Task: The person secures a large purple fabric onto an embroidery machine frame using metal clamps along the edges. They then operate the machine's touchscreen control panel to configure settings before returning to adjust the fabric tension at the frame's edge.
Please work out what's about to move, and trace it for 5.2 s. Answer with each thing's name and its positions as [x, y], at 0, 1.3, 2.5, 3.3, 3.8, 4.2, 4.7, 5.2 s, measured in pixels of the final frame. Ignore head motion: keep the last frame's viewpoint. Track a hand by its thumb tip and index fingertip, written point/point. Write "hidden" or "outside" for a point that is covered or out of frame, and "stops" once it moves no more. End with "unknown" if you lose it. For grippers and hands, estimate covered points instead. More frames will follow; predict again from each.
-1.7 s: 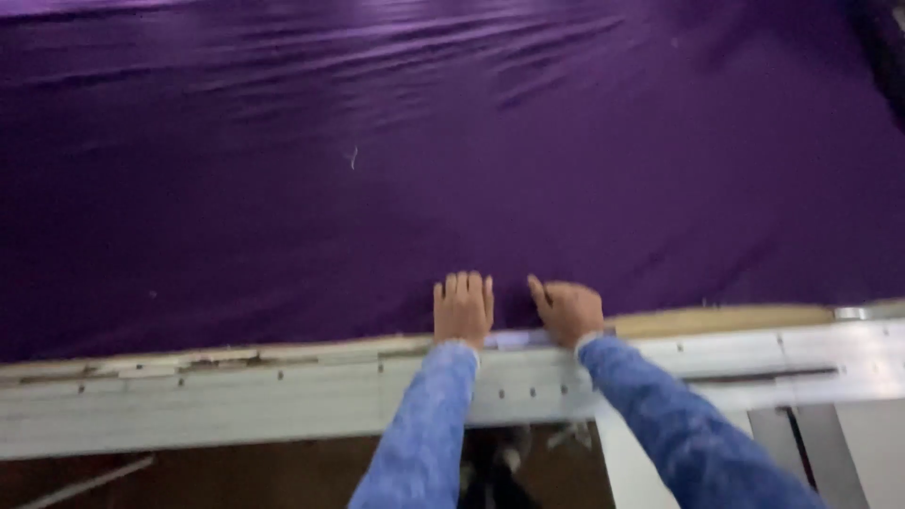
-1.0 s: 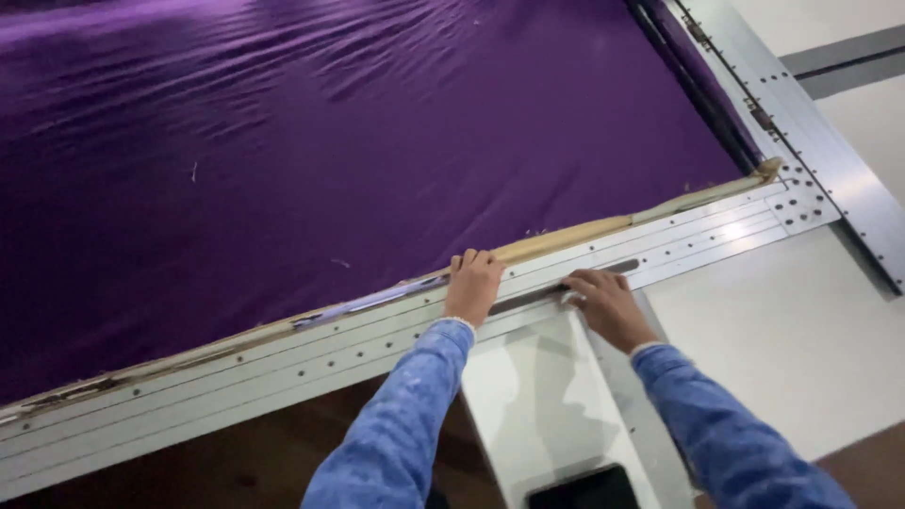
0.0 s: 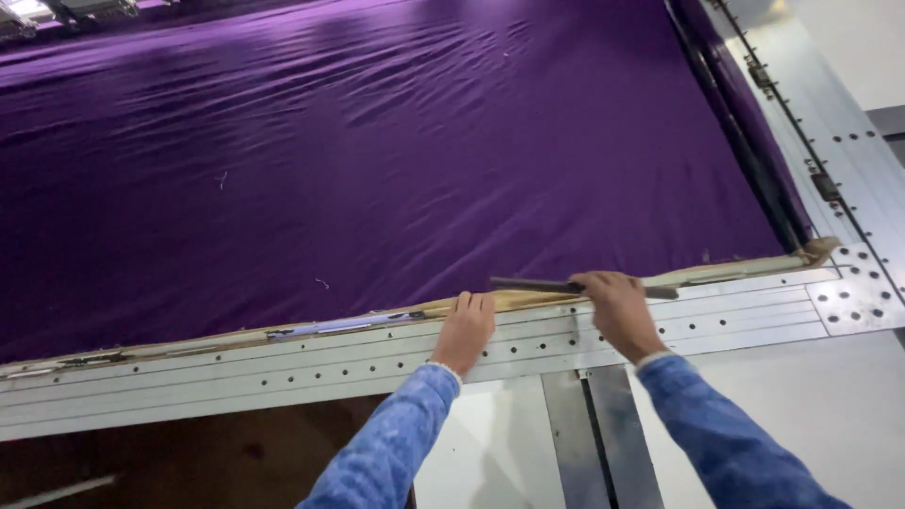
dark metal clamp strip: [584, 288] [534, 287] [546, 291] [615, 362] hidden hidden hidden hidden
left hand: [486, 316]/[485, 305] [482, 250]/[474, 247] [484, 252]/[476, 251] [837, 506]/[857, 457] outside outside outside outside
right hand: [596, 298]/[572, 278] [530, 316]/[517, 307] [516, 308]/[521, 290] outside outside outside outside outside

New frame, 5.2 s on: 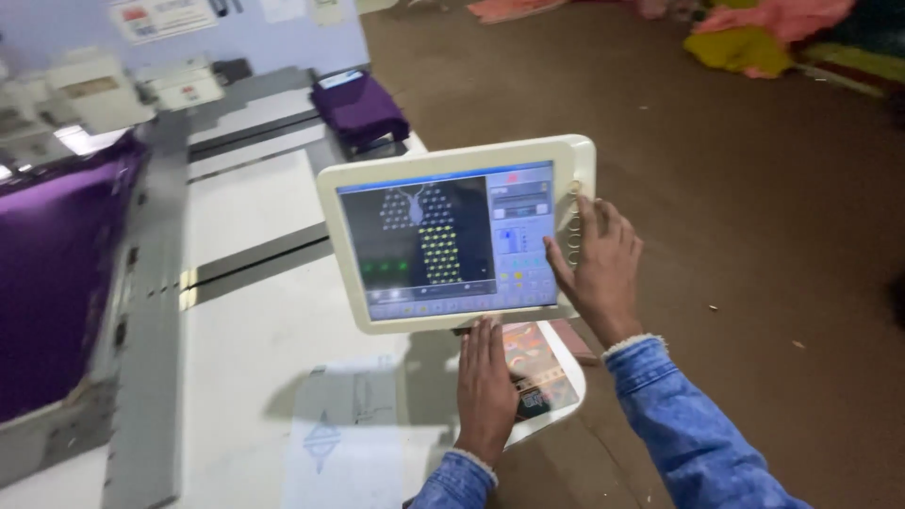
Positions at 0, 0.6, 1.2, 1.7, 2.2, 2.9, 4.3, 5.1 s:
left hand: [495, 375]/[498, 325] [498, 362]/[492, 318] [495, 370]/[499, 326] [498, 369]/[496, 322] [515, 369]/[502, 335] [508, 378]/[500, 341] stops
right hand: [549, 240]/[580, 197] [546, 230]/[573, 192] [551, 225]/[572, 193] [549, 232]/[572, 190] [548, 231]/[571, 190] [577, 192]/[589, 189] stops

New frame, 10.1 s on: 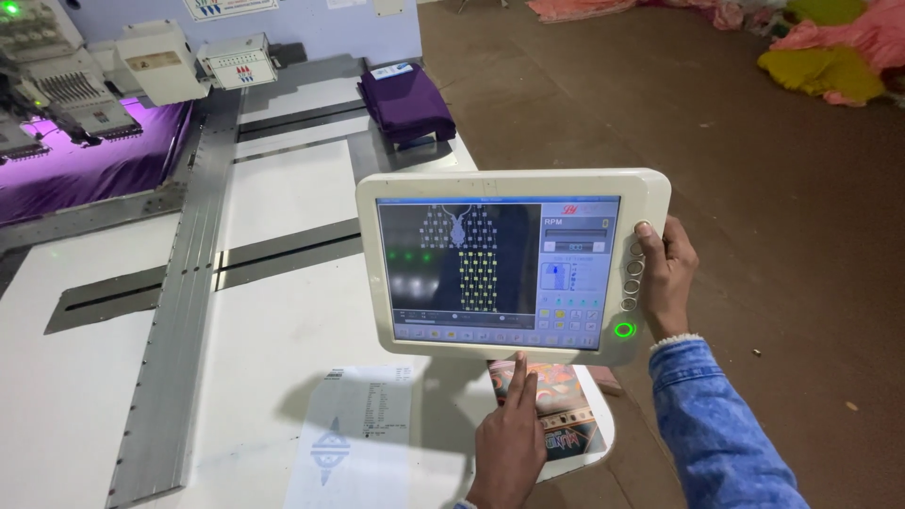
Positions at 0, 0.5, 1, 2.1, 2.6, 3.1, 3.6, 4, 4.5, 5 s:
right hand: [646, 228]/[640, 231] [646, 227]/[641, 236] [646, 227]/[642, 239] [648, 226]/[643, 244] [647, 226]/[640, 238] [647, 227]/[641, 237] [646, 228]/[643, 244] [658, 267]/[630, 264] [636, 285]/[629, 267] [643, 269]/[633, 272]

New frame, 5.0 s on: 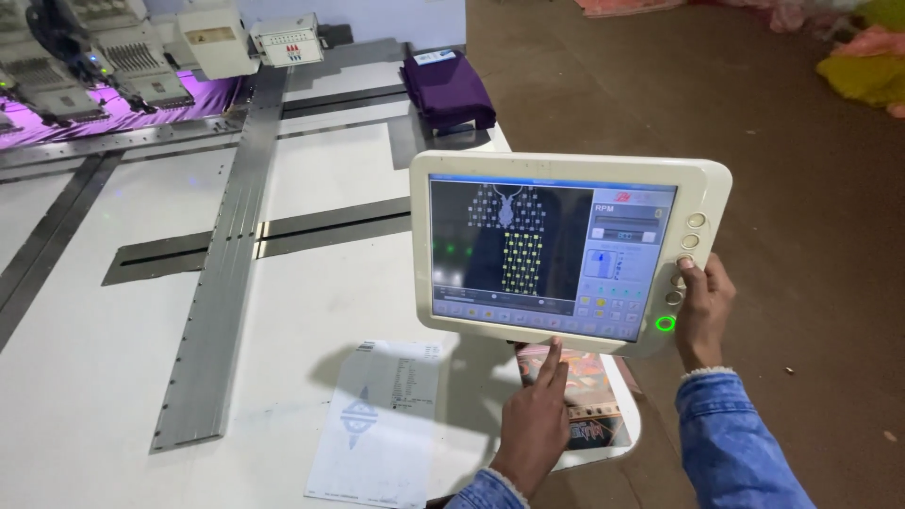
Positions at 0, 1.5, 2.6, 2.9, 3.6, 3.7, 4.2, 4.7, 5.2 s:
left hand: [556, 407]/[565, 363] [555, 407]/[565, 365] [557, 406]/[566, 365] [557, 408]/[565, 366] [558, 408]/[566, 365] [557, 409]/[565, 366] [663, 371]/[676, 327] [751, 317]/[755, 271] [692, 174]/[684, 151]
right hand: [689, 264]/[677, 265] [689, 263]/[677, 261] [701, 222]/[691, 233] [703, 223]/[693, 231] [701, 224]/[695, 237] [701, 225]/[693, 234] [721, 259]/[697, 289] [773, 303]/[783, 272] [717, 183]/[720, 160]

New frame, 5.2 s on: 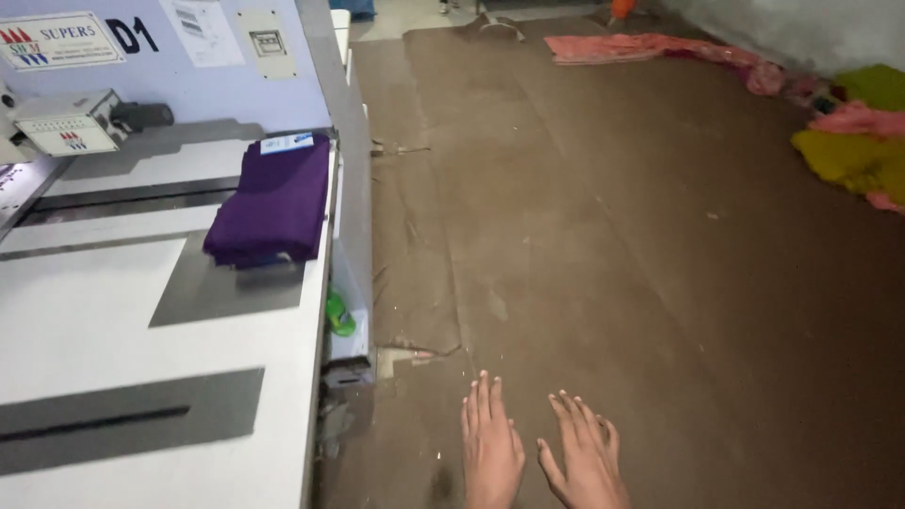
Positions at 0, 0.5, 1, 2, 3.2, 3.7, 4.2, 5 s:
shiny metal clamp strip: hidden hidden hidden hidden hidden hidden [87, 0] [72, 43]
left hand: [505, 424]/[497, 381] [511, 217]/[507, 185] [484, 97]/[478, 78] [391, 4]/outside outside outside [123, 18]/[113, 15] [95, 84]/[92, 84]
right hand: [543, 443]/[553, 399] [538, 217]/[542, 190] [497, 90]/[497, 73] outside outside outside [119, 12]/[109, 10] [86, 67]/[83, 66]

